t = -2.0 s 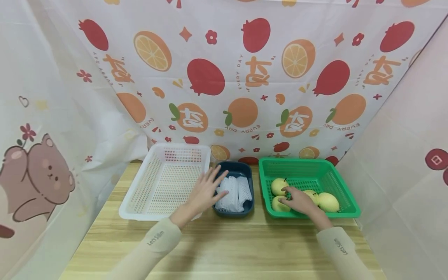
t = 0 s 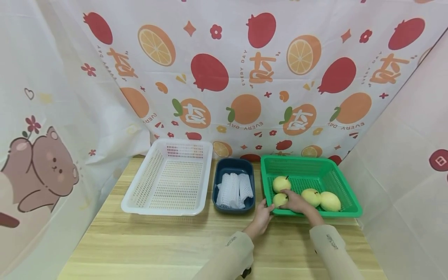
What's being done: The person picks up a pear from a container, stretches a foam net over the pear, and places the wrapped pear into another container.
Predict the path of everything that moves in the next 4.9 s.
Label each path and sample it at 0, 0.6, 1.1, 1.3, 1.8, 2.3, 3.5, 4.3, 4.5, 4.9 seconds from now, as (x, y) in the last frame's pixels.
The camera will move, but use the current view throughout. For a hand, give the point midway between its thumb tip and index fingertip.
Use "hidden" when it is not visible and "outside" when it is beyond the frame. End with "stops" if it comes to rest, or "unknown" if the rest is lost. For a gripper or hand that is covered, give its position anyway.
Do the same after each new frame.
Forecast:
yellow pear: (281, 201) (280, 200) (282, 199) (284, 198) (284, 195) (277, 197) (249, 213) (235, 229) stops
left hand: (261, 201) (261, 202) (261, 202) (261, 202) (258, 201) (263, 197) (236, 213) (225, 231) (223, 232) (221, 232)
right hand: (268, 200) (264, 200) (267, 198) (269, 196) (268, 192) (262, 193) (238, 210) (227, 230) (224, 231) (223, 232)

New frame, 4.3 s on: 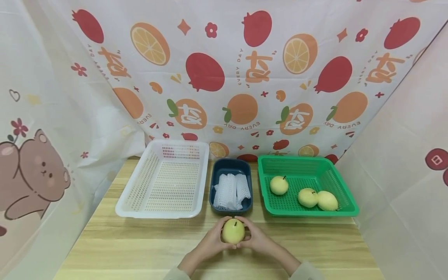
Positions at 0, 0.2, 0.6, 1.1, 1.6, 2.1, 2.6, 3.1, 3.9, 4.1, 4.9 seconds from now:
white foam net sleeve: (232, 190) (232, 190) (232, 190) (232, 190) (232, 190) (232, 190) (232, 190) (233, 184) (237, 181) (239, 178) (242, 186)
left hand: (222, 233) (221, 234) (219, 234) (218, 232) (202, 211) (201, 202) (204, 201) (206, 198) (206, 199) (206, 199) (203, 204)
right hand: (224, 232) (222, 233) (220, 234) (220, 232) (227, 230) (234, 219) (228, 201) (222, 189) (231, 186) (232, 186) (234, 195)

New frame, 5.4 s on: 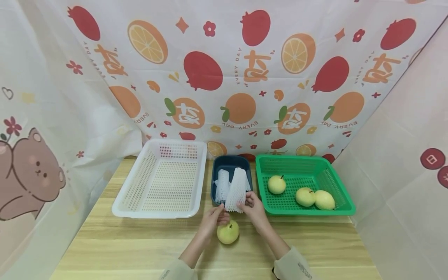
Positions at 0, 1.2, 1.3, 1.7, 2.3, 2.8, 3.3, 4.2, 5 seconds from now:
white foam net sleeve: (237, 191) (238, 197) (239, 199) (232, 206) (233, 213) (232, 213) (231, 225) (229, 230) (229, 230)
left hand: (212, 209) (213, 202) (214, 202) (214, 203) (219, 207) (210, 203) (210, 216) (205, 222) (205, 224)
right hand: (227, 201) (226, 198) (224, 201) (225, 202) (227, 199) (226, 202) (224, 213) (224, 219) (225, 221)

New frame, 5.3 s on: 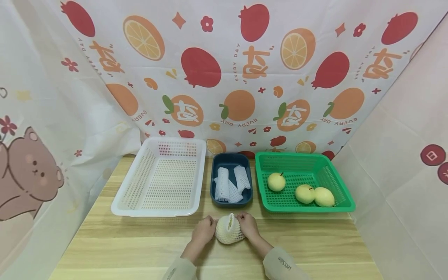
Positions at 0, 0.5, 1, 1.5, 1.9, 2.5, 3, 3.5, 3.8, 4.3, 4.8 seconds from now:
yellow pear: (228, 230) (231, 229) (231, 229) (231, 228) (231, 229) (229, 229) (230, 217) (229, 202) (228, 197) (227, 191) (227, 191)
white foam net sleeve: (230, 229) (232, 227) (231, 227) (232, 227) (232, 228) (230, 229) (229, 217) (229, 202) (227, 196) (226, 190) (227, 189)
left hand: (203, 223) (219, 229) (219, 230) (218, 230) (219, 231) (216, 230) (217, 217) (213, 200) (212, 192) (212, 186) (213, 187)
right hand: (225, 219) (225, 220) (229, 218) (223, 228) (221, 229) (222, 229) (224, 218) (225, 203) (224, 198) (224, 196) (228, 196)

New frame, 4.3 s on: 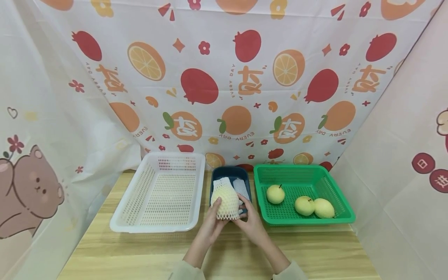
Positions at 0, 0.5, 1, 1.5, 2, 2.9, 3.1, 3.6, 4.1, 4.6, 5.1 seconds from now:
yellow pear: (225, 201) (226, 201) (222, 201) (201, 196) (190, 196) (201, 209) (198, 208) (191, 211) (167, 198) (170, 187) (178, 203)
white foam net sleeve: (225, 201) (226, 201) (222, 200) (201, 195) (190, 196) (201, 208) (199, 208) (191, 211) (166, 198) (169, 186) (178, 202)
left hand: (211, 198) (213, 199) (209, 198) (182, 191) (172, 195) (182, 209) (179, 209) (173, 209) (154, 195) (154, 186) (165, 201)
right hand: (223, 207) (227, 207) (222, 209) (237, 204) (237, 207) (201, 204) (199, 205) (191, 205) (184, 218) stops

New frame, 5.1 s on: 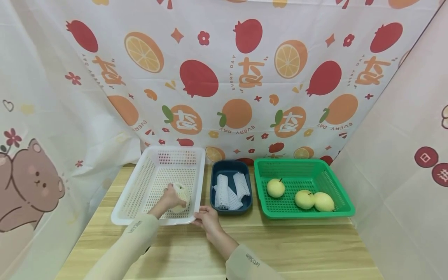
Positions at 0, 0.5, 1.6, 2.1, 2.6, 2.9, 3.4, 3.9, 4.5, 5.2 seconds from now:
yellow pear: (178, 198) (182, 203) (181, 208) stops
white foam net sleeve: (178, 197) (183, 202) (181, 207) stops
left hand: (165, 196) (170, 204) (172, 204) (177, 180) (218, 201) (240, 211) (253, 208) (258, 207) stops
right hand: (182, 212) (182, 213) (183, 213) (201, 212) (247, 197) (270, 197) (276, 199) (277, 190) (264, 177) (259, 185)

